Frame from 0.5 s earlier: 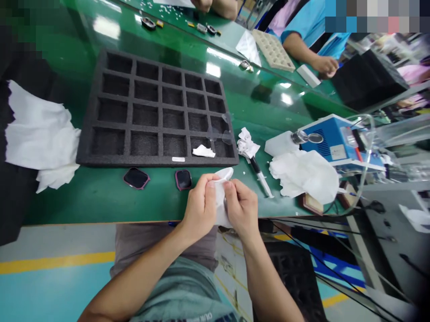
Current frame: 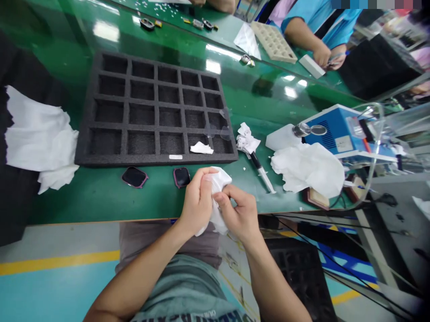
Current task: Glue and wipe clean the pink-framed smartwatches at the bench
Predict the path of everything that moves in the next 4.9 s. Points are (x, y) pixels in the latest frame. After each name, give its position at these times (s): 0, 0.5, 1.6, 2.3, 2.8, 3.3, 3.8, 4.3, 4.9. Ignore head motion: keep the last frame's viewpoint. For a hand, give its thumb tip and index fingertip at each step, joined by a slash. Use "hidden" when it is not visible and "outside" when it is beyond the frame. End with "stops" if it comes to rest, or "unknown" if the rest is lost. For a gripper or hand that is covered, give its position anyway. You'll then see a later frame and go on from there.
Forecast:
large white cleaning cloth: (216, 197) (219, 201) (222, 201) (225, 207) (227, 188) (229, 188) (229, 188) (227, 188) (229, 216)
left hand: (208, 176)/(218, 177) (210, 174)/(218, 179) (217, 181)/(217, 197) (218, 183)/(220, 197) (235, 188)/(227, 193) (242, 195)/(228, 197) (244, 198)/(226, 199) (240, 192)/(223, 203) (235, 191)/(217, 211)
right hand: (214, 194)/(223, 213) (220, 189)/(224, 206) (225, 188)/(225, 196) (231, 187)/(224, 197) (228, 201)/(227, 198) (234, 197)/(230, 201) (234, 200)/(229, 206) (230, 201)/(226, 202) (236, 199)/(223, 204)

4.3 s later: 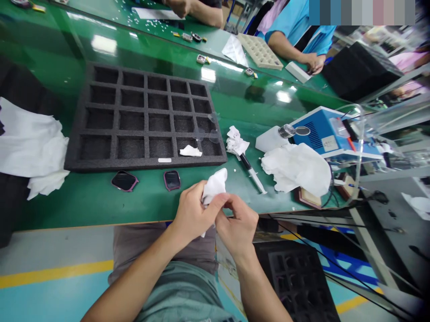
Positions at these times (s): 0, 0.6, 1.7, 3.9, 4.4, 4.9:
large white cleaning cloth: (214, 189) (215, 216) (223, 202) (32, 76) (48, 115) (40, 133)
black smartwatch body: hidden hidden hidden (203, 194) (206, 191) (236, 199)
left hand: (226, 192)/(211, 204) (219, 191)/(204, 212) (224, 203)/(225, 186) (2, 82)/outside (65, 139)/(31, 131) (135, 180)/(136, 174)
right hand: (218, 202)/(214, 203) (223, 199)/(211, 205) (229, 191)/(216, 197) (240, 184)/(239, 172) (202, 197)/(216, 172) (239, 215)/(239, 171)

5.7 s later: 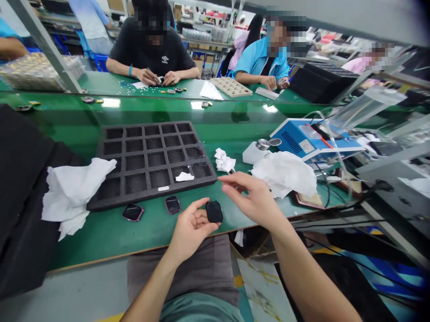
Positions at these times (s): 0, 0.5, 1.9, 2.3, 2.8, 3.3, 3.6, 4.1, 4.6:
black smartwatch body: (214, 212) (210, 214) (209, 208) (207, 209) stops
small folded white wipe: (185, 177) (180, 177) (215, 213) (209, 211) (207, 216) (261, 140) (265, 140) (262, 142) (201, 199)
right hand: (223, 186)/(216, 181) (183, 174)/(186, 177) (219, 209)/(215, 212) (213, 202)/(210, 208) (209, 206)/(206, 213) (262, 140)/(257, 142) (267, 140)/(266, 141) (267, 140)/(266, 142) (207, 201)/(207, 206)

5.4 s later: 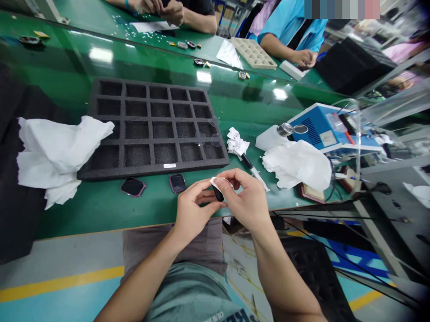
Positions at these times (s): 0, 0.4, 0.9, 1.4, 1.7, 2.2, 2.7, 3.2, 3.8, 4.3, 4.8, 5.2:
black smartwatch body: (218, 191) (213, 189) (206, 184) (213, 181) (219, 186) (222, 187) (224, 191) (223, 194) (217, 195) (219, 189) stops
small folded white wipe: (215, 182) (218, 196) (213, 193) (234, 190) (230, 197) (235, 172) (229, 171) (230, 182) (215, 190) (235, 193) (229, 171) (228, 192)
left hand: (227, 203)/(217, 181) (227, 209)/(212, 181) (221, 199)/(203, 177) (221, 189)/(207, 172) (227, 197)/(213, 175) (231, 197)/(216, 174) (231, 199)/(220, 179) (222, 204)/(220, 182) (222, 204)/(218, 180) (227, 202)/(214, 178) (228, 204)/(218, 182) (228, 203)/(218, 176)
right hand: (216, 179)/(216, 182) (222, 194)/(223, 200) (220, 190)/(219, 197) (240, 187)/(238, 191) (233, 195)/(233, 198) (239, 169)/(238, 175) (233, 168)/(233, 172) (235, 179)/(230, 185) (226, 185)/(221, 190) (239, 190)/(237, 194) (235, 169)/(233, 176) (228, 191)/(230, 192)

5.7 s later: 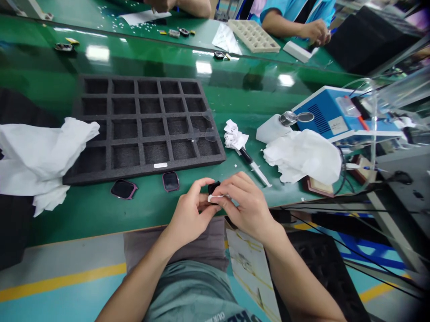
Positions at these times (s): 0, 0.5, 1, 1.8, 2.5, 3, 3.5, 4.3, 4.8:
small folded white wipe: (211, 199) (222, 178) (211, 185) (232, 184) (227, 185) (233, 193) (218, 182) (233, 177) (218, 185)
right hand: (215, 192)/(213, 200) (225, 176)/(225, 182) (214, 183)/(213, 189) (234, 179)/(235, 185) (231, 181)/(231, 187) (235, 192)/(236, 199) (221, 178)/(220, 185) (235, 174)/(236, 180) (222, 182)/(221, 188)

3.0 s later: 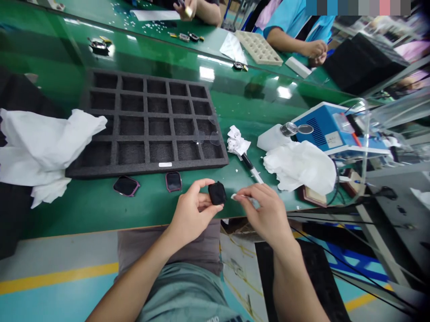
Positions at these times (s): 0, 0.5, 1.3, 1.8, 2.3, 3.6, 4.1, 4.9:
black smartwatch body: (217, 193) (215, 194) (216, 191) (214, 192) (214, 193) (224, 183) (221, 185) (223, 188)
small folded white wipe: (234, 197) (220, 185) (236, 180) (221, 187) (217, 182) (338, 150) (291, 116) (230, 185)
left hand: (222, 207)/(216, 185) (220, 207)/(210, 185) (223, 205)/(211, 183) (220, 205)/(211, 185) (220, 206)/(212, 188) (235, 196)/(215, 174) (231, 197)/(214, 176) (228, 204)/(221, 181)
right hand: (237, 196)/(238, 202) (224, 181)/(222, 187) (238, 178)/(239, 184) (225, 184)/(224, 191) (222, 182)/(222, 188) (355, 130)/(330, 154) (294, 114)/(295, 117) (226, 183)/(228, 187)

